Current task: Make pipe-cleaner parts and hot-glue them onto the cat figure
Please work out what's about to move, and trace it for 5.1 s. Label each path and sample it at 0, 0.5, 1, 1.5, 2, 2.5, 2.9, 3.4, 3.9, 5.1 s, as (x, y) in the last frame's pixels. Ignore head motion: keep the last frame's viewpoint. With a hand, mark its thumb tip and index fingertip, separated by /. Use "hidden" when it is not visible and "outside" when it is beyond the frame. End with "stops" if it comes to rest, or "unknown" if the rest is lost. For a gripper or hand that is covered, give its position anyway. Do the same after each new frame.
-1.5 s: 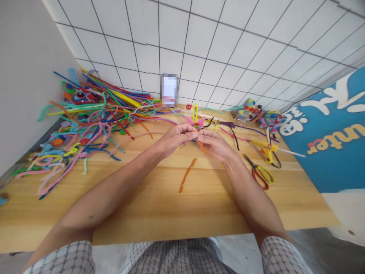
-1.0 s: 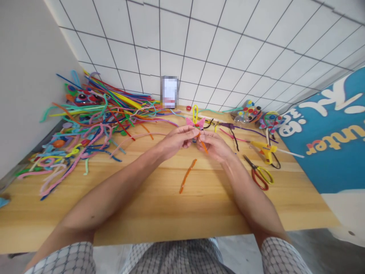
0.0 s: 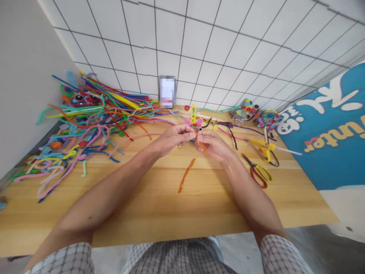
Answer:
orange pipe cleaner: (201, 143) (192, 143) (199, 143) (196, 137) (192, 137) (198, 137) (193, 136) (197, 136) (192, 133) (197, 129)
left hand: (198, 135)/(193, 137) (196, 127)/(191, 137) (200, 132)/(193, 136) (199, 128)/(195, 135) (197, 129)/(192, 134) (198, 132)/(193, 134) (198, 131)/(192, 135) (197, 133)/(193, 136) (197, 129)/(192, 134) (197, 129)/(193, 134)
right hand: (196, 138)/(199, 143) (191, 136)/(194, 142) (195, 137)/(198, 142) (196, 136)/(199, 141) (191, 137)/(195, 141) (195, 138)/(200, 142) (192, 137)/(195, 142) (194, 138)/(199, 143) (191, 135)/(195, 141) (194, 132)/(197, 133)

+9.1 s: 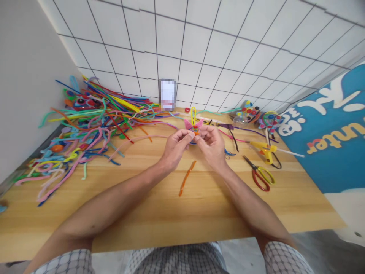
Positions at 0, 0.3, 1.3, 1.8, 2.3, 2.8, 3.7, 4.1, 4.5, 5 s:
right hand: (194, 135)/(198, 130) (193, 137)/(198, 131) (193, 138)/(198, 130) (193, 139)/(191, 136) (192, 137)/(197, 131) (195, 137)/(198, 133) (195, 136)/(194, 133) (196, 138)/(195, 133) stops

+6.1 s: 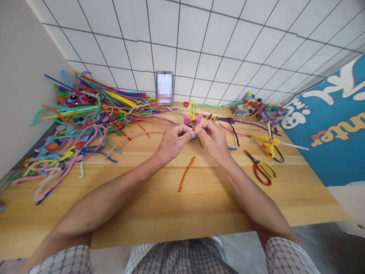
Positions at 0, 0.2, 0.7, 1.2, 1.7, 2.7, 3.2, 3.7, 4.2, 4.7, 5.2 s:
orange pipe cleaner: (194, 130) (195, 129) (194, 131) (194, 129) (195, 131) (194, 129) (194, 131) (204, 141) (200, 152) (197, 157) (194, 157)
left hand: (196, 133)/(193, 136) (197, 131)/(192, 135) (196, 133)/(194, 136) (199, 133)/(195, 135) (195, 131)/(193, 136) (195, 128)/(192, 135) (194, 128)/(191, 133) (205, 145)/(202, 145) (197, 154)/(197, 159) (194, 157)/(194, 162) (195, 163)/(193, 164)
right hand: (196, 126)/(196, 131) (202, 121)/(200, 125) (195, 128)/(197, 133) (197, 124)/(199, 130) (196, 127)/(197, 128) (195, 128)/(195, 127) (197, 130)/(195, 129) (203, 142)/(205, 139) (200, 155)/(199, 152) (198, 157)/(197, 154) (196, 157)/(197, 157)

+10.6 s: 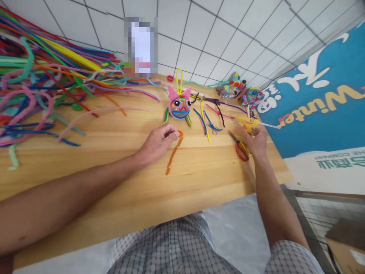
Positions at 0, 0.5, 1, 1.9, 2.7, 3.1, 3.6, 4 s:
yellow hot glue gun: hidden (252, 121) (248, 104) hidden (212, 124) stops

